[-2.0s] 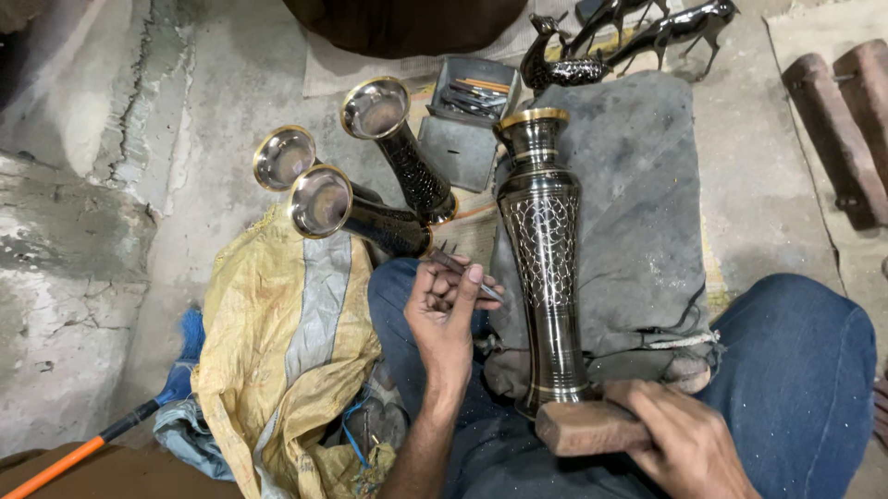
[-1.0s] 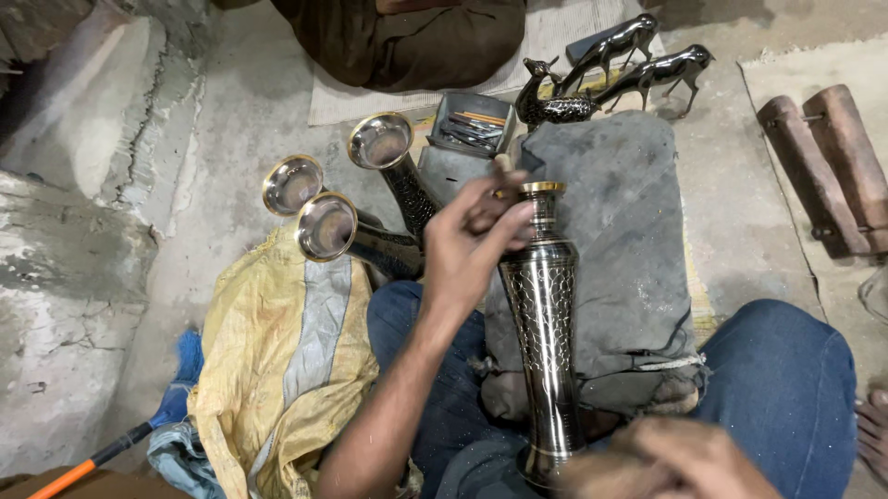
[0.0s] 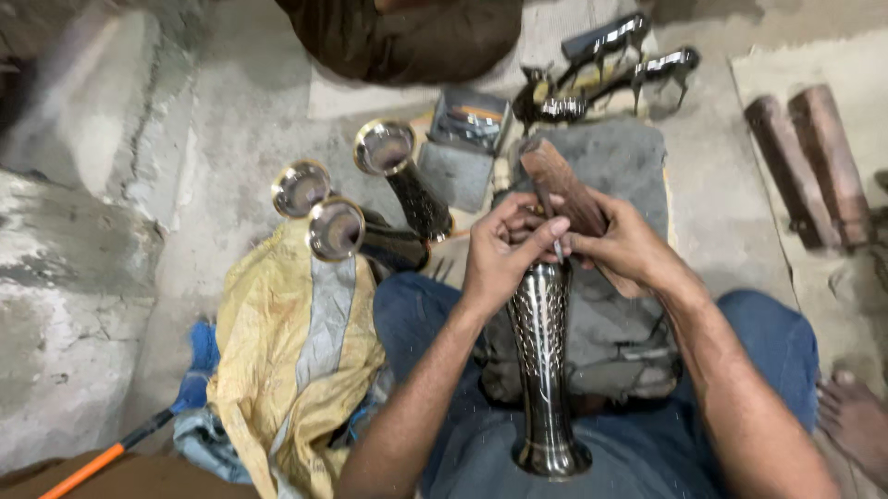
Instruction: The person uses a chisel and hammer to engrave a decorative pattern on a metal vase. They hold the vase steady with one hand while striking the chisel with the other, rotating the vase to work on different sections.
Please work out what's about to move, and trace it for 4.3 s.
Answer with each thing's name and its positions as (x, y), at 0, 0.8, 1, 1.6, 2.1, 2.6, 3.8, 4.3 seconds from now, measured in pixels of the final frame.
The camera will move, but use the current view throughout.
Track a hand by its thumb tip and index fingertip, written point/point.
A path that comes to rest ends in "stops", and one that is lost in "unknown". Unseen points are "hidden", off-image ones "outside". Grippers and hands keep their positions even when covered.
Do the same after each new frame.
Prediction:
small metal chisel: (551, 222) (558, 216) (565, 211) (580, 218) (562, 210) (569, 219) (575, 224) (547, 213)
wooden block mallet: (572, 198) (584, 189) (622, 183) (653, 197) (639, 161) (645, 200) (662, 218) (632, 163)
left hand: (559, 228)/(557, 201) (559, 235)/(556, 199) (566, 231)/(564, 207) (579, 239)/(580, 203) (564, 233)/(558, 200) (565, 247)/(564, 208) (569, 248)/(581, 216) (547, 237)/(543, 200)
right hand: (556, 237)/(554, 193) (582, 234)/(590, 196) (642, 231)/(647, 175) (661, 229)/(679, 206) (641, 213)/(638, 174) (652, 236)/(659, 187) (660, 241)/(687, 220) (628, 205)/(630, 155)

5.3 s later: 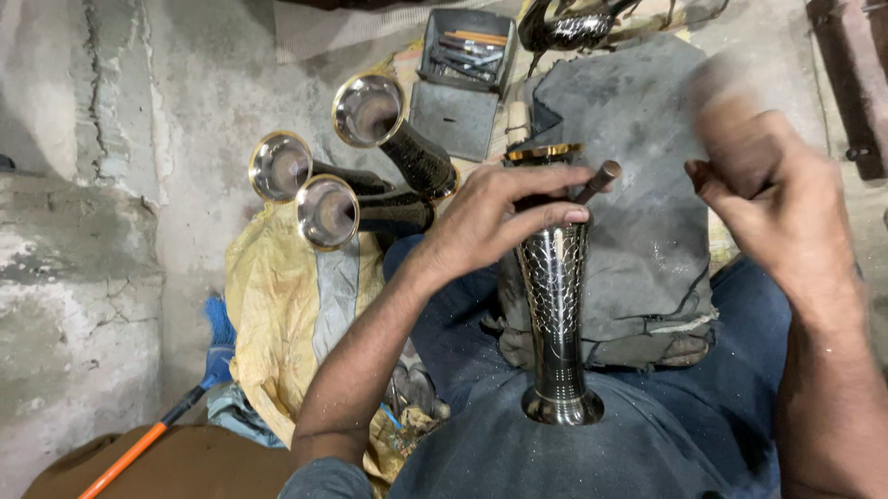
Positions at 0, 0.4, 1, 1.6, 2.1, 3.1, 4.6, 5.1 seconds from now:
engraved black metal vase with gold rim: (555, 288) (553, 288) (553, 287) (552, 288) (541, 283) stops
small metal chisel: (590, 189) (583, 174) (551, 164) (548, 177) (491, 171) (584, 164) (579, 166) (568, 155)
wooden block mallet: (735, 132) (736, 98) (628, 113) (621, 119) (555, 122) (652, 136) (651, 143) (681, 138)
left hand: (580, 220)/(592, 178) (574, 207)/(584, 165) (553, 191)/(544, 148) (550, 201)/(552, 164) (509, 186)/(504, 156) (588, 190)/(582, 149) (574, 199)/(573, 162) (569, 184)/(563, 149)
right hand: (691, 175)/(728, 146) (678, 149)/(719, 127) (663, 140)/(673, 87) (658, 142)/(673, 91) (575, 168)/(584, 106) (665, 186)/(679, 125) (663, 185)/(665, 146) (673, 186)/(694, 164)

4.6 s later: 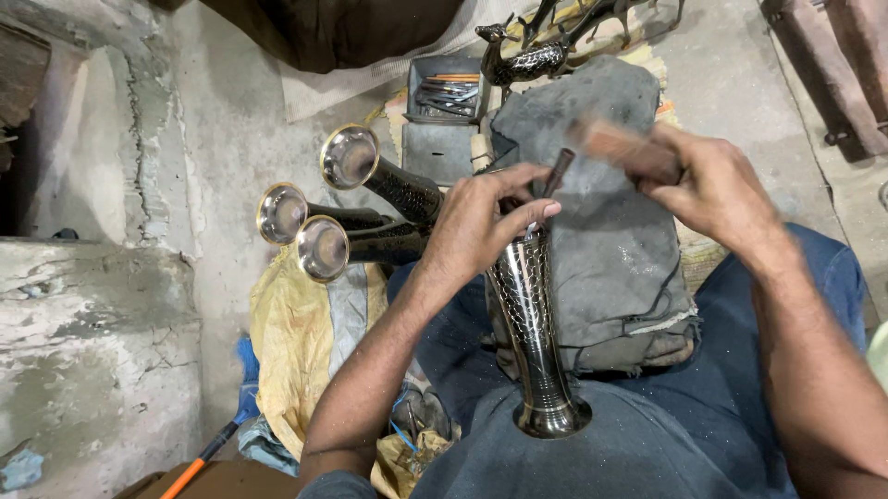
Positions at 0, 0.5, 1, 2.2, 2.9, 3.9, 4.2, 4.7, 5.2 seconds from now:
small metal chisel: (552, 182) (539, 173) (551, 178) (548, 177) (570, 189) (557, 186) (530, 182) (545, 199) (427, 190)
wooden block mallet: (629, 151) (656, 144) (669, 125) (629, 132) (679, 118) (646, 158) (623, 102) (608, 149) (524, 150)
left hand: (551, 214)/(547, 179) (541, 200)/(537, 168) (552, 209)/(558, 181) (554, 207)/(541, 168) (565, 224)/(570, 185) (555, 219)/(564, 181) (534, 211)/(535, 173) (543, 228)/(545, 192) (436, 194)/(439, 176)
right hand: (647, 190)/(643, 152) (655, 190)/(673, 166) (642, 173)/(662, 134) (664, 172)/(660, 127) (659, 177)/(668, 142) (659, 181)/(665, 155) (622, 161)/(624, 121) (641, 171)/(642, 130) (535, 199)/(541, 137)

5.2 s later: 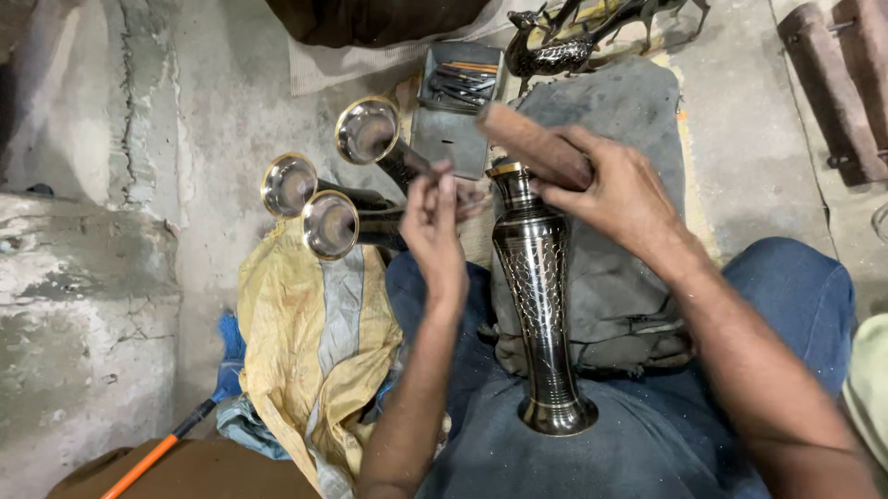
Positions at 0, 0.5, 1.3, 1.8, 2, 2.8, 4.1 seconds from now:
engraved black metal vase with gold rim: (536, 294) (561, 297) stops
small metal chisel: (437, 176) (497, 234) (536, 193) (617, 179) (625, 184) (605, 178) (614, 184)
wooden block mallet: (538, 146) (583, 164) (589, 123) (685, 152) (700, 174) (712, 124) (722, 167)
left hand: (447, 181)/(450, 163) (506, 243)/(513, 231) (557, 205)/(546, 169) (619, 205)/(626, 161) (614, 213)/(626, 171) (605, 209)/(601, 169) (600, 214)/(615, 176)
right hand: (545, 195)/(556, 134) (591, 220)/(604, 144) (566, 175)/(582, 126) (678, 209)/(709, 148) (699, 220)/(728, 167) (696, 184)/(708, 155) (704, 196)/(736, 173)

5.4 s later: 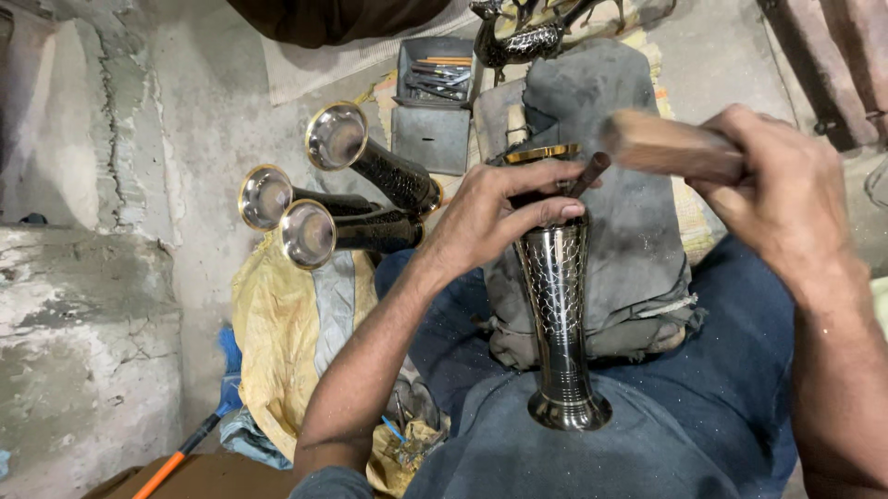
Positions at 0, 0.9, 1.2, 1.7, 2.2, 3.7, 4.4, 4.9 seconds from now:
small metal chisel: (583, 182) (581, 176) (578, 174) (539, 171) (557, 181) (601, 187) (570, 164) (587, 165)
wooden block mallet: (676, 147) (732, 111) (727, 96) (600, 106) (653, 92) (693, 160) (658, 90) (677, 107)
left hand: (573, 211)/(576, 169) (571, 208)/(590, 173) (567, 208)/(575, 169) (544, 190)/(542, 154) (555, 208)/(554, 171) (596, 214)/(609, 175) (573, 194)/(563, 153) (585, 201)/(585, 157)
right hand: (682, 169)/(712, 140) (696, 148)/(735, 118) (685, 145)/(720, 113) (646, 123)/(650, 87) (659, 136)/(692, 96) (709, 183)/(722, 153) (684, 131)/(697, 93) (699, 153)/(710, 111)

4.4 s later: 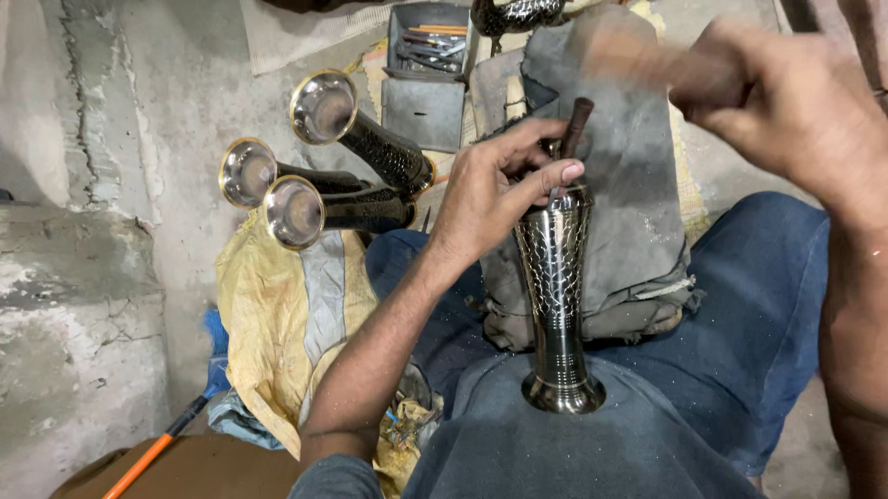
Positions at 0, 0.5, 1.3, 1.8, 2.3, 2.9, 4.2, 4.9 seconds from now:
small metal chisel: (570, 141) (588, 142) (576, 134) (577, 139) (549, 143) (581, 164) (604, 146) (577, 145)
wooden block mallet: (663, 64) (682, 81) (715, 86) (667, 92) (642, 39) (720, 86) (764, 67) (639, 90)
left hand: (572, 173)/(563, 129) (585, 180)/(585, 134) (574, 166)/(589, 129) (571, 174)/(573, 126) (554, 169)/(548, 129) (563, 199)/(575, 163) (598, 183)/(602, 135) (573, 176)/(567, 138)
right hand: (688, 107)/(704, 67) (702, 131)/(717, 86) (702, 125)/(746, 85) (696, 130)/(721, 98) (658, 91)/(692, 58) (681, 125)/(714, 84) (687, 142)/(712, 128) (665, 119)/(679, 79)

